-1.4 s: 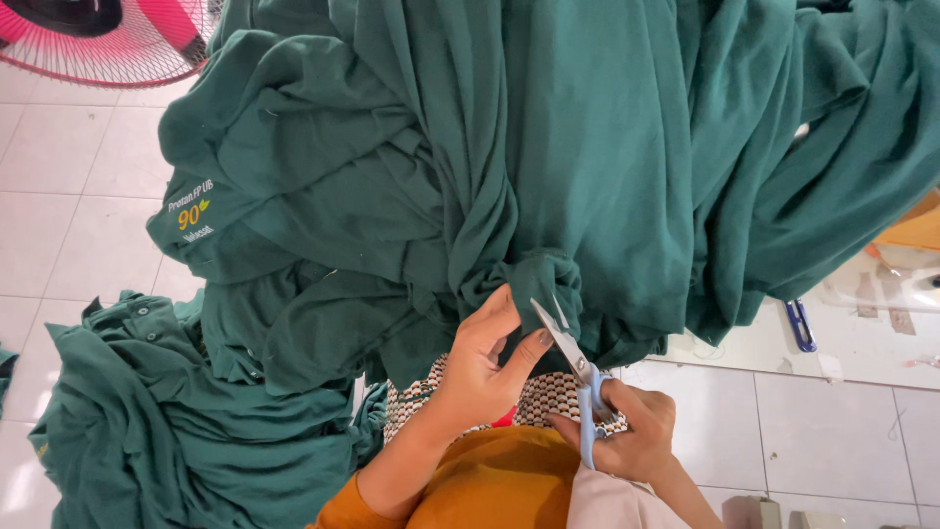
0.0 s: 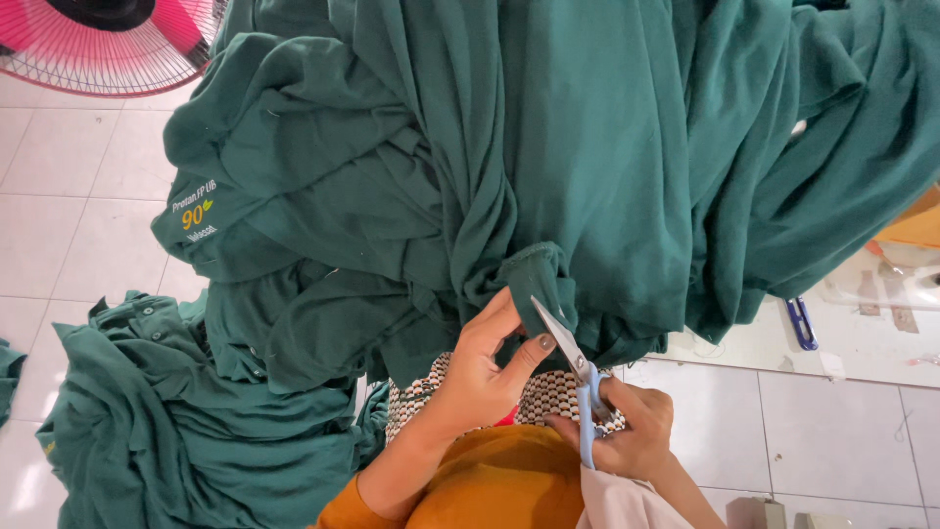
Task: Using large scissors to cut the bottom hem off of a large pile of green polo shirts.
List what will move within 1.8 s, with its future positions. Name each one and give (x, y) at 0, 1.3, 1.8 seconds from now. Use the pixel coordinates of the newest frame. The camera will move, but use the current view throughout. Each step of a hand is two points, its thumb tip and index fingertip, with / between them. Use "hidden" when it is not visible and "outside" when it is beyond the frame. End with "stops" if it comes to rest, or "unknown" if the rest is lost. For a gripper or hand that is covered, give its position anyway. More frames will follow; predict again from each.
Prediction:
left hand: (549, 334)/(557, 330) (542, 322)/(510, 346) (539, 323)/(510, 346)

